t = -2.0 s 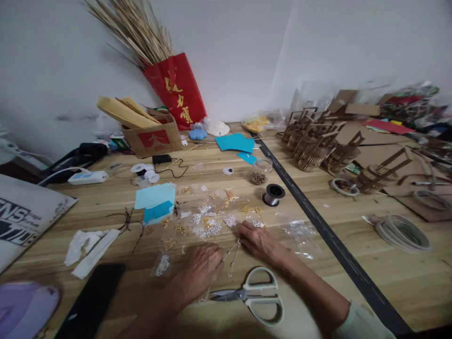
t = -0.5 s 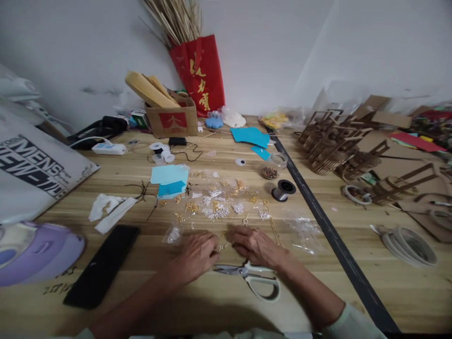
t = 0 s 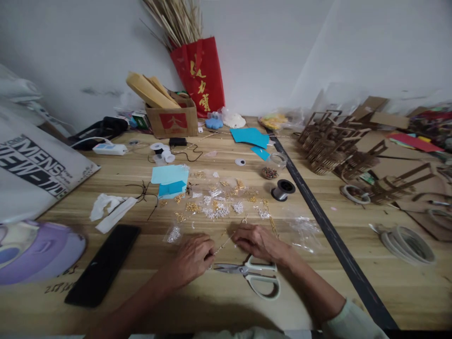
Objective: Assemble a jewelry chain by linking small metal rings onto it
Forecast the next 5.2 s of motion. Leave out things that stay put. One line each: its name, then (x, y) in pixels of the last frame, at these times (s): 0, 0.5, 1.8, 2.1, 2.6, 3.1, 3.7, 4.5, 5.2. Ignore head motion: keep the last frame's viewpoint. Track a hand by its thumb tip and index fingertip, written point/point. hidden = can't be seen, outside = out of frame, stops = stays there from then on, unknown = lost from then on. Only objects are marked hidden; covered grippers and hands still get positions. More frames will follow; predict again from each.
thin gold and pearl chain with ring clasp: (223, 245) (225, 241) (229, 237) (229, 238) (231, 235) (230, 237) (223, 245) (224, 243) (227, 240)
scissors with cream handles: (247, 269) (246, 269) (248, 285) (251, 286) (249, 284) (250, 284) (259, 284) stops
left hand: (210, 254)/(209, 260) (222, 236)/(243, 231) (228, 232)/(247, 231) (228, 232)/(247, 229) (222, 226)/(244, 223) (219, 234)/(216, 237) (207, 264)/(208, 270) (200, 264)/(201, 271) (205, 240)/(205, 247)
right hand: (237, 241)/(235, 246) (252, 270)/(239, 262) (242, 276)/(237, 251) (248, 274)/(243, 252) (250, 283)/(245, 256) (249, 281)/(245, 253) (234, 264)/(232, 233) (234, 261)/(233, 230) (244, 243)/(242, 219)

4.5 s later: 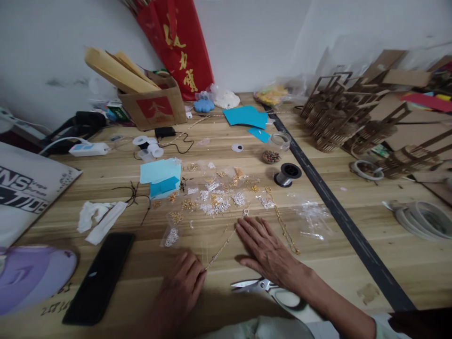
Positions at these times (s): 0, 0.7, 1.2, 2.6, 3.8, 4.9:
thin gold and pearl chain with ring clasp: (226, 242) (229, 238) (237, 226) (228, 232) stops
left hand: (201, 269)/(204, 275) (204, 244)/(206, 249) (227, 252)/(238, 243) (236, 280)/(246, 257) (233, 265)/(241, 239) (224, 243)/(236, 229)
right hand: (238, 260)/(234, 227) (248, 239)/(243, 214) (247, 237)/(243, 212) (257, 237)/(247, 217) (257, 238)/(252, 214) (262, 243)/(251, 234)

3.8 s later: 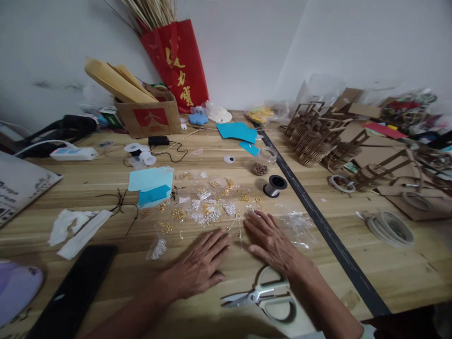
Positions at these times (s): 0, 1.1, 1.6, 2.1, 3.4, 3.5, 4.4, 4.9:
left hand: (223, 277)/(232, 249) (215, 253)/(227, 238) (212, 255)/(211, 261) (206, 242)/(205, 249) (206, 241)/(199, 251) (205, 238)/(196, 252) (205, 233)/(194, 250) (204, 233)/(206, 235)
right hand: (247, 247)/(243, 223) (253, 251)/(241, 243) (252, 265)/(239, 257) (256, 262)/(245, 259) (243, 244)/(245, 248) (241, 231)/(242, 237) (251, 222)/(250, 233) (253, 220)/(251, 231)

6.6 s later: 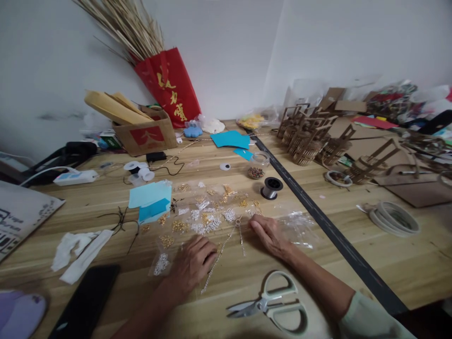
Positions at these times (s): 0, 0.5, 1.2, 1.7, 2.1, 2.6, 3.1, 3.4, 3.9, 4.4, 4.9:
thin gold and pearl chain with ring clasp: (224, 246) (224, 246) (224, 246) (224, 246) (224, 246) (224, 246) (224, 246) (224, 246) (224, 246) (224, 246) (217, 261)
left hand: (216, 252)/(215, 256) (209, 249)/(210, 254) (196, 229)/(198, 234) (199, 232)/(199, 241) (200, 233)/(200, 241) (200, 230)/(202, 235) (194, 229)/(198, 231) (194, 229)/(199, 230) (195, 226)/(196, 229) (196, 227)/(196, 224) (228, 249)/(227, 248)
right hand: (254, 222)/(255, 235) (247, 226)/(251, 239) (248, 228)/(245, 234) (247, 229)/(246, 236) (247, 229)/(245, 235) (246, 229)/(244, 235) (246, 230)/(244, 236) (246, 230)/(244, 236) (246, 230)/(244, 235) (246, 229)/(244, 235) (233, 253)/(225, 237)

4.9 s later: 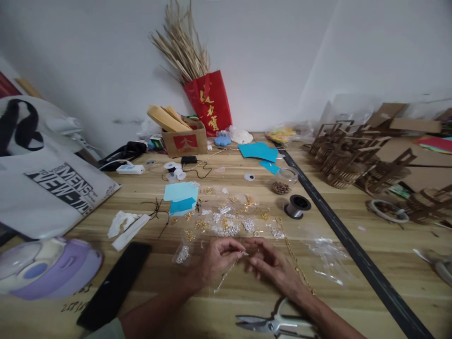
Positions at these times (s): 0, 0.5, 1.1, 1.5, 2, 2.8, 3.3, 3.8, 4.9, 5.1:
thin gold and pearl chain with ring clasp: (233, 265) (236, 260) (237, 257) (237, 257) (238, 256) (239, 256) (244, 256) (246, 253) stops
left hand: (245, 255)/(245, 254) (246, 264)/(249, 264) (225, 258)/(226, 265) (201, 245)/(198, 255) (210, 241)/(211, 248) (224, 241)/(226, 243) (247, 267)/(256, 252) (251, 267)/(248, 267) (250, 259)/(246, 265) (247, 256)/(247, 254)
right hand: (250, 260)/(244, 244) (252, 266)/(250, 267) (255, 260)/(259, 268) (257, 254)/(259, 262) (257, 251)/(260, 259) (257, 249)/(257, 255) (254, 260)/(250, 263) (252, 265)/(249, 266) (247, 262)/(251, 268) (249, 259)/(254, 266)

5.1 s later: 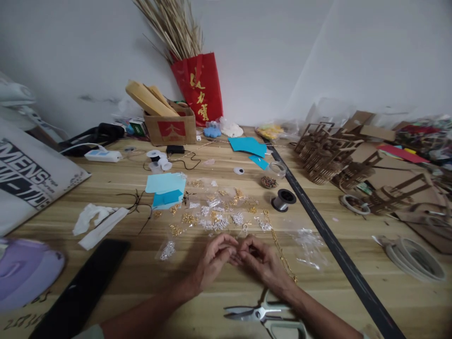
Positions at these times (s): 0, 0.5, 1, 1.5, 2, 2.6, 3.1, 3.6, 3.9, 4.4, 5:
left hand: (239, 249)/(237, 248) (245, 261)/(238, 259) (244, 263)/(238, 264) (241, 273)/(239, 277) (235, 274)/(239, 281) (236, 269)/(242, 274) (237, 273)/(241, 278) (239, 278)/(237, 283) (238, 279)/(238, 283) (237, 276)/(237, 282) (237, 272)/(238, 279)
right hand: (240, 252)/(244, 259) (240, 257)/(242, 264) (242, 259)/(246, 267) (253, 251)/(252, 255) (255, 256)/(253, 260) (244, 276)/(243, 274) (248, 269)/(248, 275) (250, 272)/(251, 276) (249, 274)/(252, 277) (265, 235)/(263, 237) (269, 231)/(265, 235)

